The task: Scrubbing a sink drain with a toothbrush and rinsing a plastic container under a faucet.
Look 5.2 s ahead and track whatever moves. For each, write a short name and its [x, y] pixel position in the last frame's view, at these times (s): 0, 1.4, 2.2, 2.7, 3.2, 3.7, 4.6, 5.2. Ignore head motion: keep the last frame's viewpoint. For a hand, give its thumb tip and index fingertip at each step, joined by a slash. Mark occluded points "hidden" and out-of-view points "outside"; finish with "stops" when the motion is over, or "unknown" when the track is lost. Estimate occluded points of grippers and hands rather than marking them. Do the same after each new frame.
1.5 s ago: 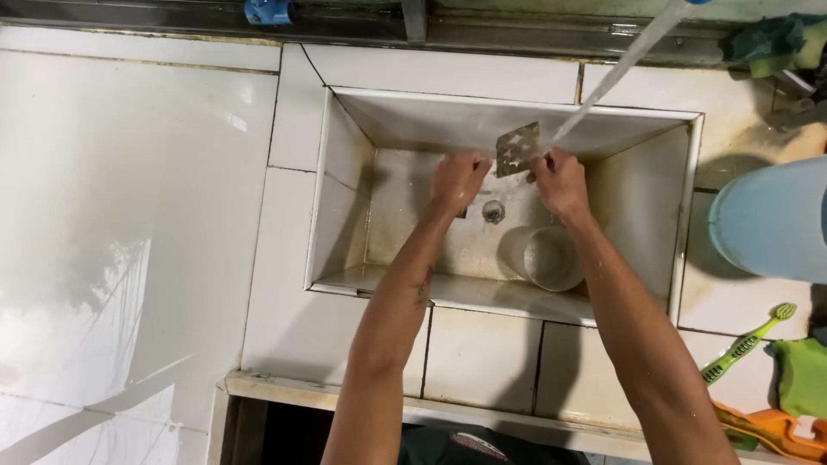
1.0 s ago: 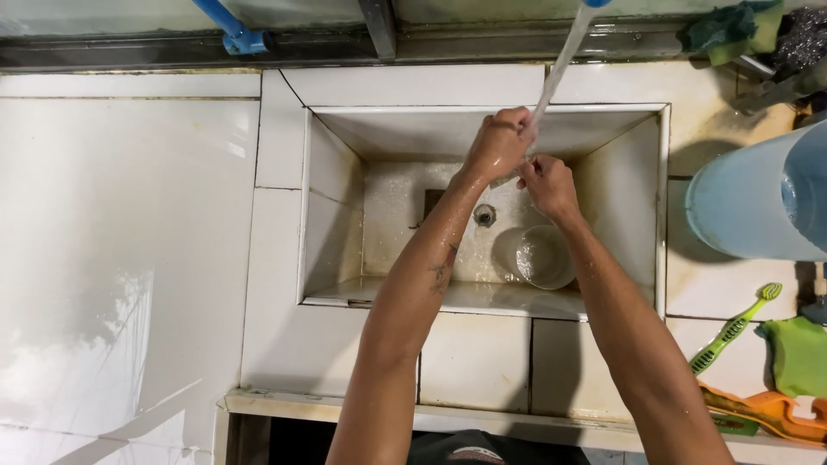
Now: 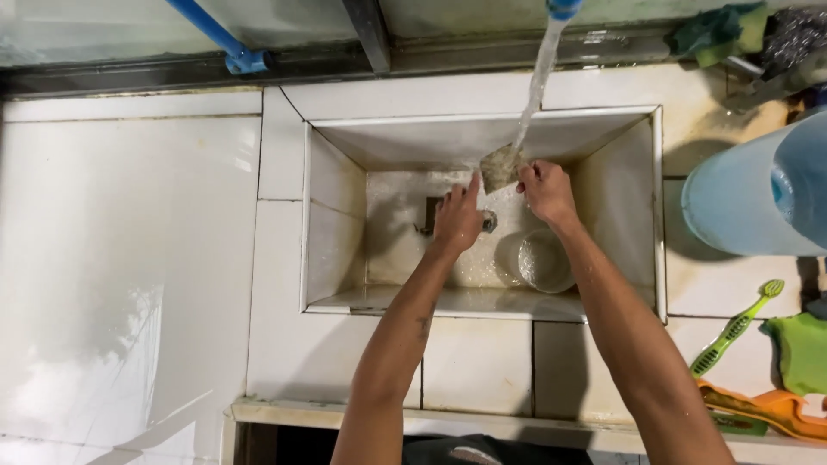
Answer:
square perforated metal drain cover: [500, 168] [489, 189] [468, 241] [459, 206] hidden hidden [500, 176] [514, 181]
left hand: [479, 212]/[476, 175] [483, 151]/[482, 145] [513, 157]/[518, 157] [456, 175]/[444, 163] [417, 219]/[410, 220] [429, 232]/[427, 240] [496, 175]/[493, 168] [494, 181]/[490, 172]
right hand: [525, 168]/[523, 188] [506, 187]/[511, 202] [472, 227]/[483, 240] [474, 196]/[483, 212] [474, 154]/[477, 162] [473, 170]/[471, 178] [534, 189]/[536, 193] [532, 187]/[529, 186]

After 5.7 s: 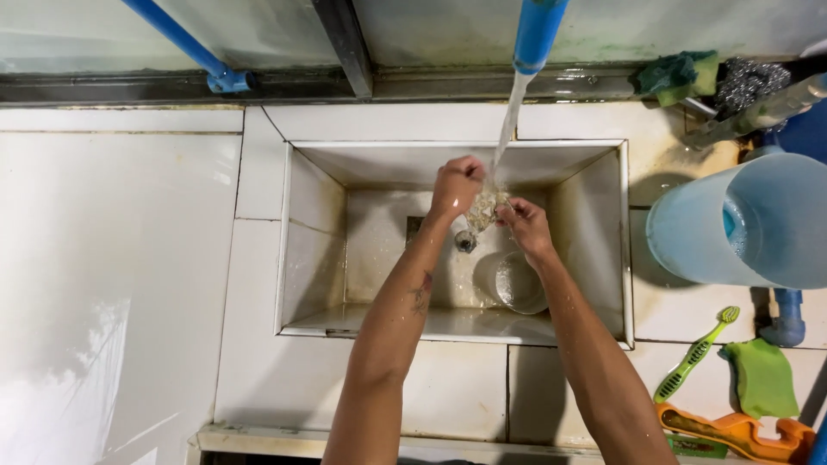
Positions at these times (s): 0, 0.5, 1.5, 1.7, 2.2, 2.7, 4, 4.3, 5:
square perforated metal drain cover: [486, 209] [483, 197] [483, 197] [485, 203] [486, 208] [483, 205] [455, 193] [462, 224] [456, 192]
green toothbrush: [698, 353] [698, 353] [698, 353] [698, 353] [698, 353] [698, 353] [698, 353] [707, 338] [470, 222]
left hand: [484, 174]/[487, 176] [482, 182]/[489, 184] [468, 192]/[467, 193] [463, 187]/[467, 186] [463, 192]/[461, 191] [459, 194]/[460, 197] [510, 242]/[516, 223] [705, 382]/[705, 345] [450, 224]/[454, 218]
right hand: [499, 208]/[497, 205] [488, 186]/[485, 194] [502, 182]/[497, 188] [506, 193]/[500, 200] [507, 197]/[501, 205] [498, 193]/[494, 202] [494, 204]/[491, 206] [499, 228]/[500, 226] [476, 198]/[478, 187]

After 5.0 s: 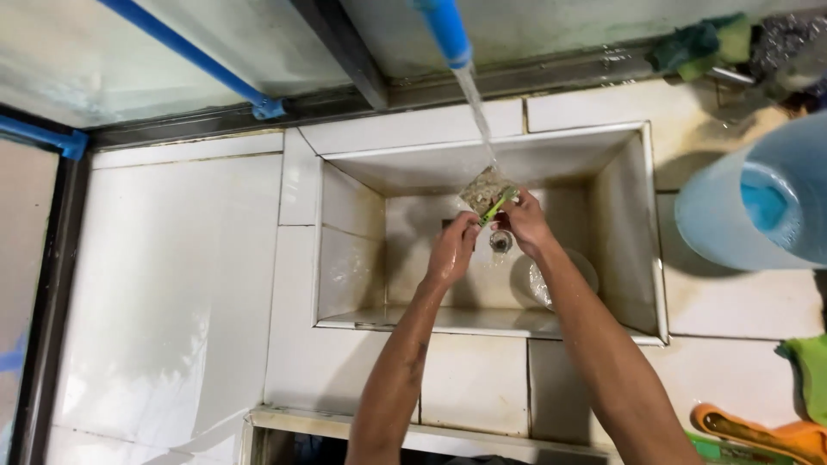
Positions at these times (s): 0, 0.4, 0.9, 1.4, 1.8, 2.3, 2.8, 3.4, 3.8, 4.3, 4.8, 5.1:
square perforated metal drain cover: [487, 192] [502, 184] [502, 184] [495, 163] [482, 198] [468, 234] [468, 234] [467, 229] [512, 199] [523, 192] [488, 176] [478, 180]
green toothbrush: [483, 218] [480, 201] [462, 196] [457, 192] [468, 212] [421, 183] [341, 262] [301, 273] [343, 249] [487, 201] [475, 202] [463, 195]
left hand: [466, 222]/[471, 216] [471, 206]/[472, 196] [464, 202]/[465, 197] [462, 198]/[463, 189] [470, 222]/[471, 214] [429, 193]/[428, 184] [339, 282]/[341, 270] [303, 288]/[298, 278] [344, 266]/[344, 254] [490, 218]/[495, 208] [466, 200]/[470, 190] [465, 196]/[471, 183]
right hand: [496, 195]/[498, 185] [500, 189]/[500, 176] [494, 188]/[503, 170] [503, 171]/[490, 162] [503, 175]/[492, 174] [486, 149]/[480, 153] [479, 233]/[483, 222] [471, 228]/[478, 225] [517, 201]/[518, 190] [537, 192]/[528, 196] [497, 180]/[493, 190] [488, 185]/[485, 193]

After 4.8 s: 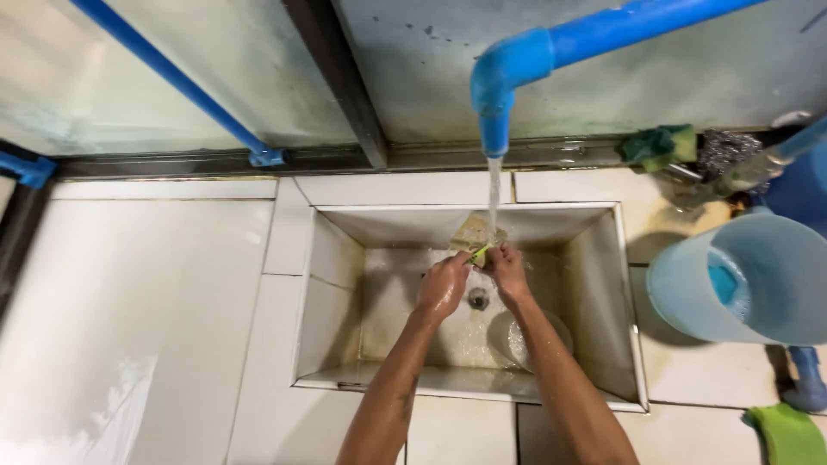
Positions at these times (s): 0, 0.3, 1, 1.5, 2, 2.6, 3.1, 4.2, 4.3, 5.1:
square perforated metal drain cover: [478, 236] [469, 240] [502, 230] [500, 232] [487, 244] [486, 247] [494, 243] [495, 248] [499, 245] [493, 267]
green toothbrush: [467, 261] [458, 254] [466, 252] [462, 266] [453, 255] [443, 244] [487, 253] [464, 272] [470, 266] [471, 254]
left hand: [458, 259]/[460, 249] [458, 255]/[463, 243] [466, 268]/[469, 257] [458, 275]/[458, 262] [458, 277]/[460, 264] [458, 259]/[451, 253] [485, 262]/[481, 259] [461, 278]/[464, 273] [462, 277]/[463, 273] [484, 255]/[489, 262]
right hand: [487, 241]/[482, 250] [480, 246]/[476, 253] [512, 224]/[502, 229] [517, 232]/[505, 232] [500, 240]/[487, 245] [515, 235]/[502, 257] [492, 241]/[488, 254] [516, 245]/[514, 259] [518, 244]/[515, 258] [508, 257]/[509, 258]

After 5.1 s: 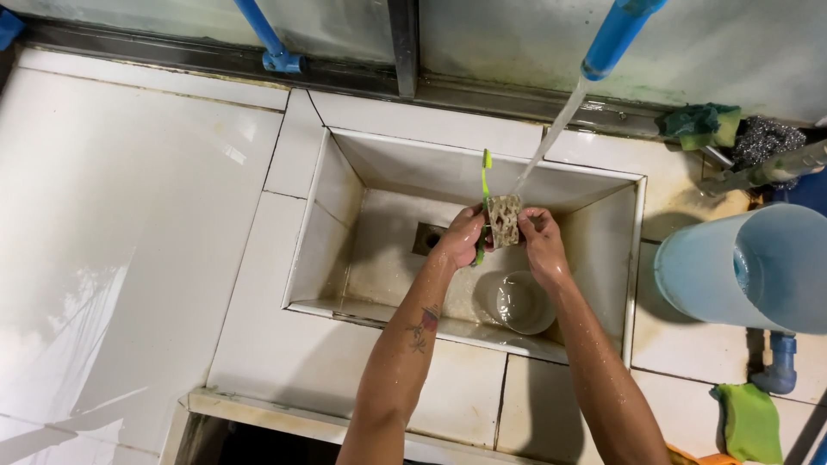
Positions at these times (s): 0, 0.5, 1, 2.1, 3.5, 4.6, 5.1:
square perforated metal drain cover: [504, 221] [509, 224] [511, 212] [503, 189] [491, 186] [518, 177] [521, 185]
green toothbrush: [485, 204] [493, 202] [433, 196] [484, 208] [471, 188] [481, 205] [455, 208]
left hand: [498, 207]/[501, 215] [498, 222]/[506, 222] [444, 207]/[438, 212] [483, 216]/[476, 214] [481, 203]/[478, 189] [475, 218]/[477, 211] [458, 222]/[461, 214]
right hand: [522, 213]/[523, 213] [518, 213]/[513, 214] [532, 204]/[527, 201] [522, 200]/[522, 197] [511, 193]/[514, 182] [537, 180]/[534, 183] [538, 190]/[533, 182]

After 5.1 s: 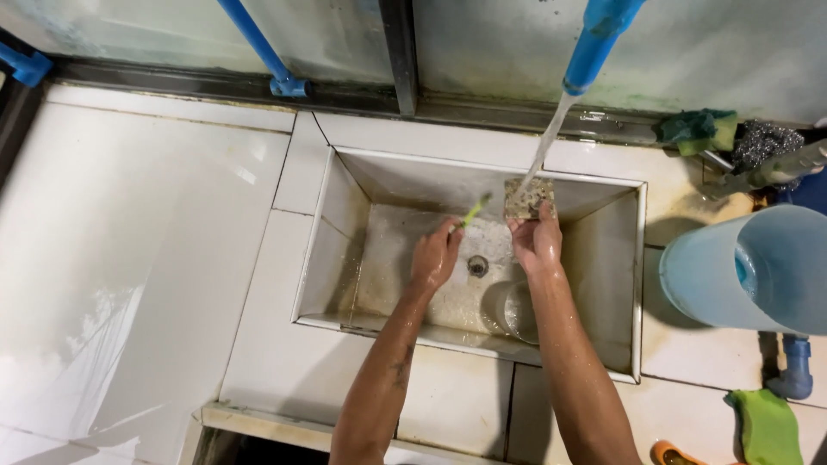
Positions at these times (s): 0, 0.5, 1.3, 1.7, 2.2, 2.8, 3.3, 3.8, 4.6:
square perforated metal drain cover: [527, 199] [524, 198] [527, 210] [513, 210] [518, 215] [515, 217] [513, 214] [494, 215] [504, 206]
green toothbrush: [463, 223] [486, 232] [471, 224] [468, 218] [490, 241] [487, 242] [485, 222] [481, 227] [499, 233]
left hand: [466, 237]/[468, 229] [489, 250]/[489, 243] [480, 243]/[479, 235] [471, 228]/[476, 236] [483, 244]/[484, 236] [479, 242]/[481, 233] [484, 234]/[485, 224] [482, 230]/[480, 221] [495, 245]/[493, 240]
right hand: [545, 204]/[540, 196] [538, 202]/[531, 200] [548, 214]/[542, 208] [535, 212]/[529, 207] [542, 205]/[533, 205] [556, 191]/[514, 193] [547, 193]/[505, 194] [511, 189]/[481, 193] [537, 184]/[504, 180]

